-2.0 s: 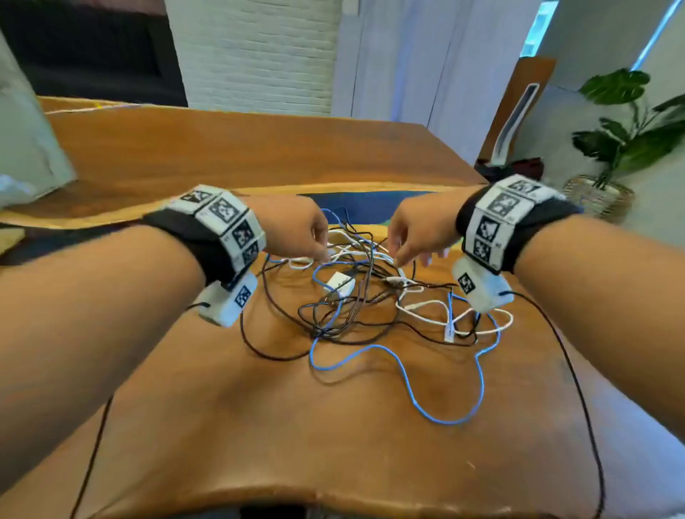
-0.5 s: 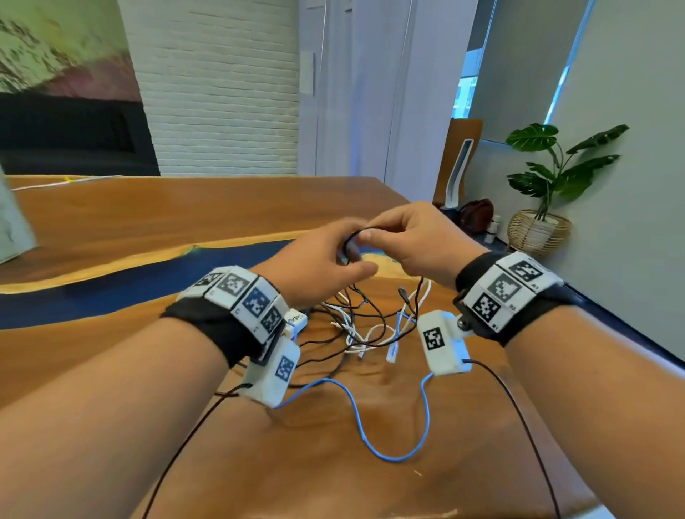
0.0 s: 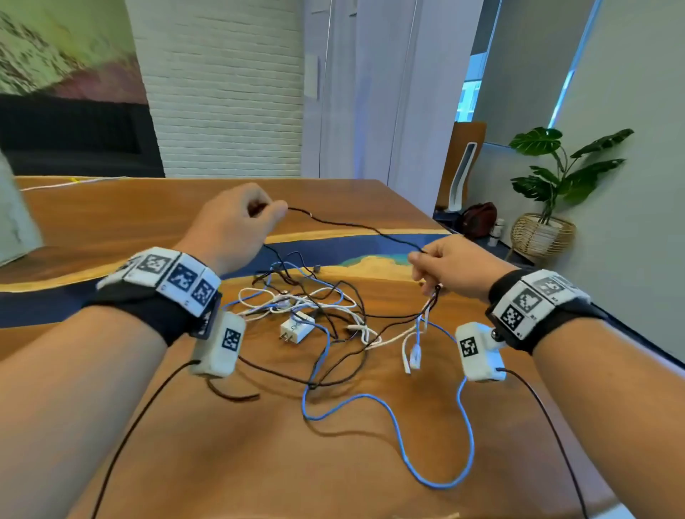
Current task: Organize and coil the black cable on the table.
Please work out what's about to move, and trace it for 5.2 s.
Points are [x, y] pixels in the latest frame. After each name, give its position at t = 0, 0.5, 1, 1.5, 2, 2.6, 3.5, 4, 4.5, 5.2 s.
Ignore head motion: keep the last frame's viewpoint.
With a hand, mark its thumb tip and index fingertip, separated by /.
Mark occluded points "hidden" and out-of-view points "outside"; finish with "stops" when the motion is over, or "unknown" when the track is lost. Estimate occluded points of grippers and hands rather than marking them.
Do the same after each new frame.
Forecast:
thin black cable: [348, 225] [387, 254] [370, 257] [329, 229] [358, 230] [355, 278] [356, 211] [340, 220] [371, 222] [307, 305]
left hand: [283, 202]/[271, 218] [401, 295]/[377, 306] [372, 251]/[380, 252] [300, 212]/[309, 226] [351, 228]/[352, 236] [294, 239]/[296, 265] [317, 255]/[316, 278] [330, 230]/[345, 238] [298, 267]/[296, 292] [292, 304]/[301, 306]
right hand: [409, 252]/[418, 280] [373, 202]/[363, 238] [354, 223]/[354, 257] [382, 275]/[377, 279] [374, 213]/[373, 235] [404, 272]/[395, 258] [369, 241]/[406, 159] [339, 238]/[328, 192] [408, 217]/[412, 234] [308, 308]/[311, 313]

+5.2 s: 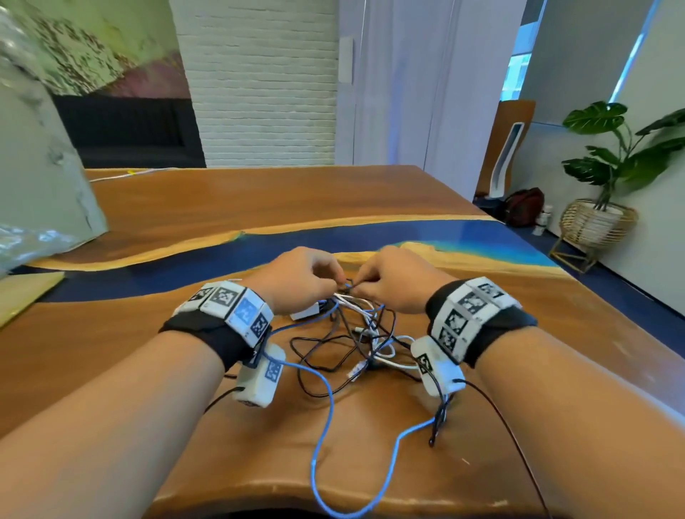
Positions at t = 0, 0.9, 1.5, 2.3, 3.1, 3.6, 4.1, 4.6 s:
thin black cable: [350, 287] [358, 246] [396, 207] [376, 225] [374, 260] [413, 199] [417, 184] [396, 213]
blue ethernet cable: [359, 449] [359, 449] [359, 449] [359, 449] [359, 449] [371, 416] [401, 347] [373, 370]
white cable with charger: [369, 326] [369, 326] [369, 326] [369, 326] [369, 326] [391, 301] [421, 276] [382, 309]
thick black USB cable: [326, 364] [326, 364] [326, 364] [326, 364] [326, 364] [387, 391] [391, 374] [387, 387]
left hand: [336, 285]/[345, 288] [352, 256]/[358, 265] [347, 215]/[349, 237] [374, 236]/[360, 255] [352, 236]/[367, 245] [368, 262]/[376, 272] [379, 181]/[369, 205] [381, 222]/[386, 227]
right hand: [351, 291]/[354, 296] [364, 238]/[375, 262] [451, 185]/[443, 216] [386, 222]/[389, 253] [382, 257]/[369, 272] [464, 141]/[461, 166] [464, 217]/[451, 196] [416, 180]/[408, 207]

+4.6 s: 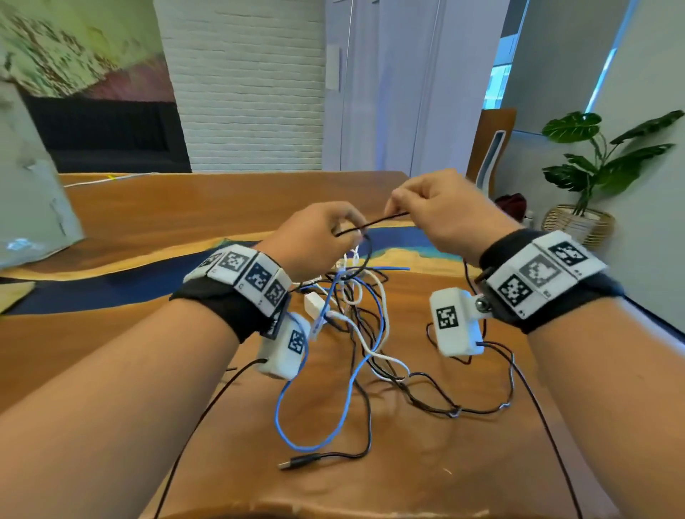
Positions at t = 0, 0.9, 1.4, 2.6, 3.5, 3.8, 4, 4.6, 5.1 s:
thin black cable: [377, 222] [384, 186] [366, 231] [321, 232] [350, 249] [331, 226] [308, 217] [323, 229] [311, 201]
blue ethernet cable: [348, 385] [251, 514] stops
white cable with charger: [359, 321] [323, 412] stops
thick black USB cable: [364, 401] [334, 448] stops
left hand: [363, 231]/[367, 235] [368, 234]/[383, 250] [308, 218]/[322, 248] [316, 208]/[346, 200] [332, 241]/[349, 272] [315, 214]/[351, 225] [308, 198]/[337, 188] [319, 230]/[337, 205] [308, 186]/[345, 188]
right hand: [397, 189]/[389, 216] [426, 156]/[404, 159] [415, 232]/[403, 242] [336, 259]/[331, 280] [365, 230]/[370, 245] [348, 238]/[332, 253] [317, 266]/[308, 285] [346, 243]/[341, 266] [334, 248]/[322, 270]

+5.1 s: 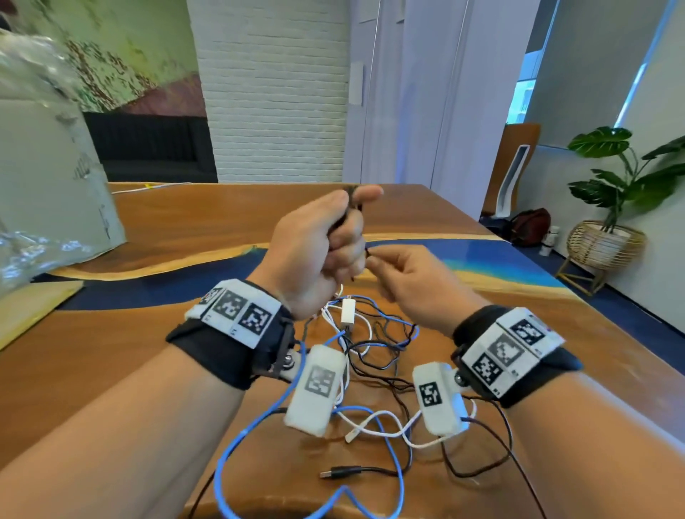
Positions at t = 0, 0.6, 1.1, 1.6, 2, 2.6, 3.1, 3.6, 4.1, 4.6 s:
thin black cable: [348, 212] [380, 263] [359, 234] [362, 258] [368, 257] [363, 245] [365, 263] [372, 267] [374, 253] [377, 264]
left hand: [347, 198]/[382, 201] [369, 251]/[380, 288] [347, 202]/[363, 202] [360, 250]/[355, 264] [367, 242]/[369, 280] [369, 254]/[373, 261] [373, 238]/[356, 276] [366, 224]/[362, 259] [362, 207]/[363, 240] [380, 220]/[376, 259]
right hand: [367, 257]/[355, 278] [396, 242]/[403, 259] [363, 270]/[373, 292] [396, 279]/[401, 288] [415, 239]/[401, 246] [373, 272]/[383, 291] [395, 252]/[374, 241] [404, 232]/[395, 251] [401, 239]/[371, 243] [357, 279]/[360, 265]

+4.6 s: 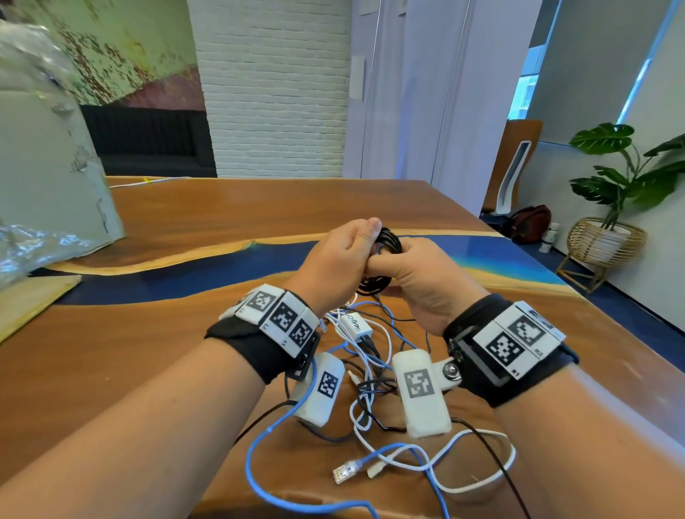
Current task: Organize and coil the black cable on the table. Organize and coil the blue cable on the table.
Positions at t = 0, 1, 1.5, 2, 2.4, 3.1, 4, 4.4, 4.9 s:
thin black cable: [379, 260] [369, 251] [378, 238] [371, 239] [368, 242] [361, 240] [302, 250] [224, 289] [205, 312]
left hand: [382, 214]/[379, 254] [365, 208]/[350, 248] [364, 190]/[371, 222] [355, 195]/[361, 231] [349, 198]/[355, 233] [337, 198]/[354, 231] [296, 252]/[291, 249] [221, 288]/[207, 281] [198, 301]/[181, 309]
right hand: [358, 275]/[361, 260] [396, 241]/[396, 251] [399, 230]/[386, 222] [380, 238]/[386, 224] [383, 236]/[390, 229] [372, 257]/[370, 247] [345, 271]/[348, 261] [340, 388]/[332, 373] [362, 389]/[352, 369]

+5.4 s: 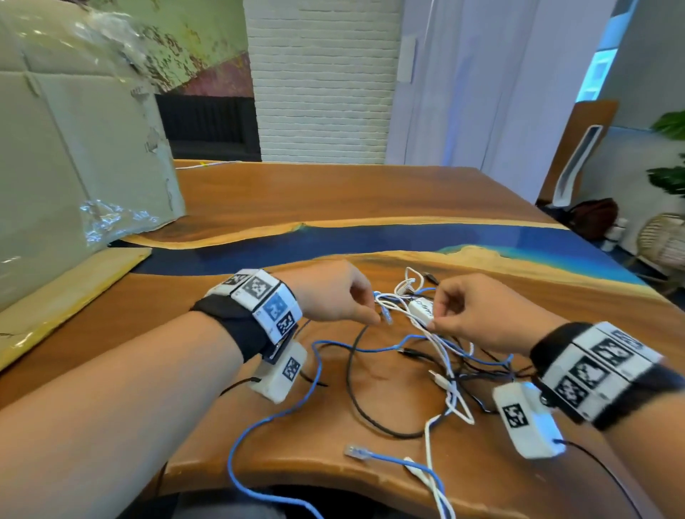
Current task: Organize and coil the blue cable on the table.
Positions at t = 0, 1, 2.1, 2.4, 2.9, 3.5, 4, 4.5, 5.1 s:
blue ethernet cable: [300, 401] [392, 258] [412, 240] [456, 213] [510, 198] [500, 221] [438, 248] [389, 231] [434, 224]
white cable with charger: [439, 353] [470, 345] [528, 375] stops
left hand: [384, 320]/[367, 318] [341, 185]/[351, 201] [390, 217]/[369, 239] [413, 231]/[424, 227] [455, 216]/[440, 249] [403, 192]/[421, 215] [402, 217]/[389, 249] [363, 162]/[392, 163] [407, 208]/[433, 231]
right hand: [426, 326]/[440, 323] [506, 298]/[500, 285] [491, 241]/[503, 256] [503, 166]/[498, 202] [565, 150]/[551, 177] [501, 234]/[508, 194] [438, 217]/[426, 232] [373, 279]/[375, 290] [440, 213]/[432, 235]

